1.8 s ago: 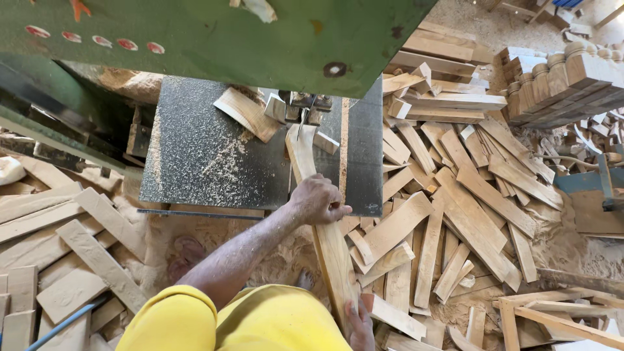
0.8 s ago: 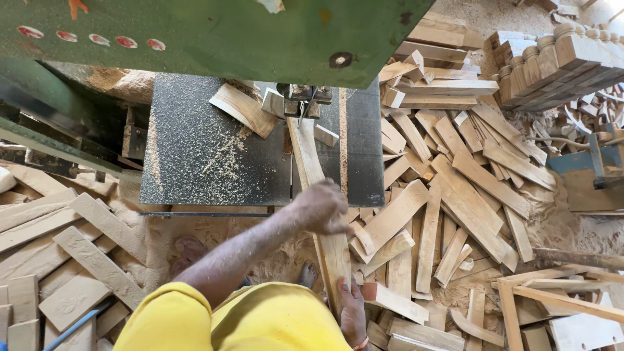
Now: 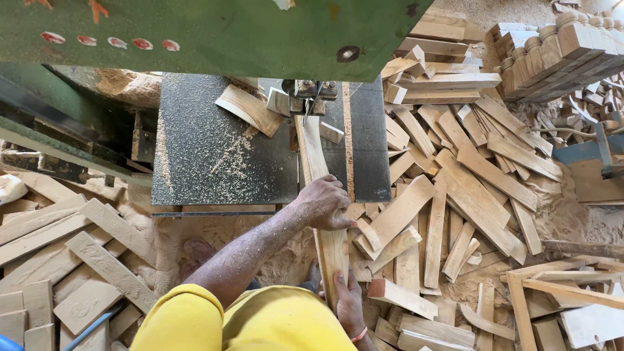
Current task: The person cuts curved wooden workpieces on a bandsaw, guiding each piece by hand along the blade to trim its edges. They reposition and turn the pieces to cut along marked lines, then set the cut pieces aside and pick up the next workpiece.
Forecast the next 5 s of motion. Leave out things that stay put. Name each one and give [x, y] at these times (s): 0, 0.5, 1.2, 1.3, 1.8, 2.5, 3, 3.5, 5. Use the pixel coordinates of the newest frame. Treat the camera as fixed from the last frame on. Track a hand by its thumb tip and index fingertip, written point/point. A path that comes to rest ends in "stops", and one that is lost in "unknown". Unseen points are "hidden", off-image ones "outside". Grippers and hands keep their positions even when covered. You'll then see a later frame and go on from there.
long curved wooden plank: [326, 209] [322, 207] [319, 202] [320, 201] [317, 198] [311, 192] [308, 190] [307, 189] [303, 183]
left hand: [355, 230]/[334, 215] [352, 236]/[329, 222] [346, 227]/[327, 215] [346, 226]/[327, 214] [345, 241]/[325, 221] [341, 234]/[324, 215] [338, 231]/[322, 214] [335, 226]/[319, 211] [328, 227]/[318, 208]
right hand: [341, 272]/[334, 264] [332, 282]/[326, 274] [327, 274]/[320, 268] [326, 273]/[320, 267] [323, 267]/[316, 261] [318, 262]/[317, 251] [313, 261]/[319, 244] [310, 258]/[316, 242] [310, 255]/[314, 241]

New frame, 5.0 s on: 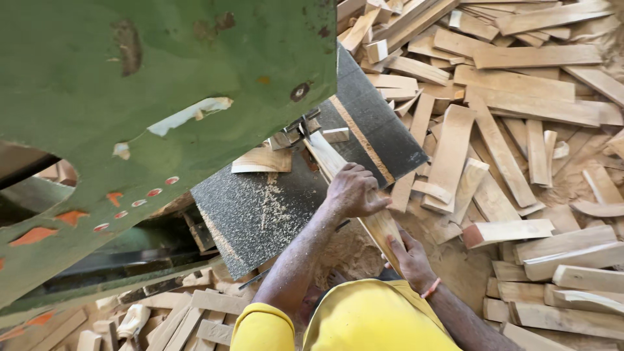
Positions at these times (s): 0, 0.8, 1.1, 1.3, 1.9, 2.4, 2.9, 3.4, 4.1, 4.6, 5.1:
long curved wooden plank: [345, 179] [340, 173] [341, 174] [340, 172] [337, 171] [333, 167] [330, 164] [331, 166] [339, 174] [337, 173] [338, 168]
left hand: [391, 204]/[371, 193] [387, 199]/[368, 189] [403, 224]/[379, 213] [403, 224]/[377, 212] [395, 218]/[372, 207] [389, 213]/[368, 202] [381, 208]/[364, 198] [389, 228]/[381, 206] [316, 224]/[304, 219] [323, 225]/[309, 221] [323, 223]/[311, 218]
right hand: [390, 238]/[386, 224] [385, 231]/[381, 218] [384, 232]/[375, 232] [381, 232]/[373, 233] [375, 225]/[370, 228] [367, 220]/[363, 227] [361, 215]/[357, 217] [366, 203]/[356, 200] [353, 219]/[369, 185] [351, 219]/[364, 185] [349, 213]/[363, 177]

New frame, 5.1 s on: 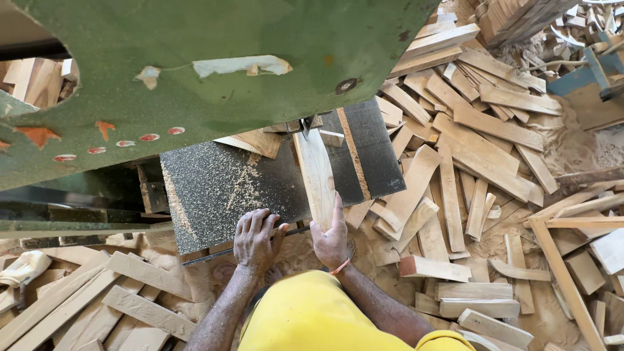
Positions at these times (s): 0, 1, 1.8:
right hand: [314, 222]/[337, 192] [313, 211]/[334, 179] [315, 200]/[332, 169]

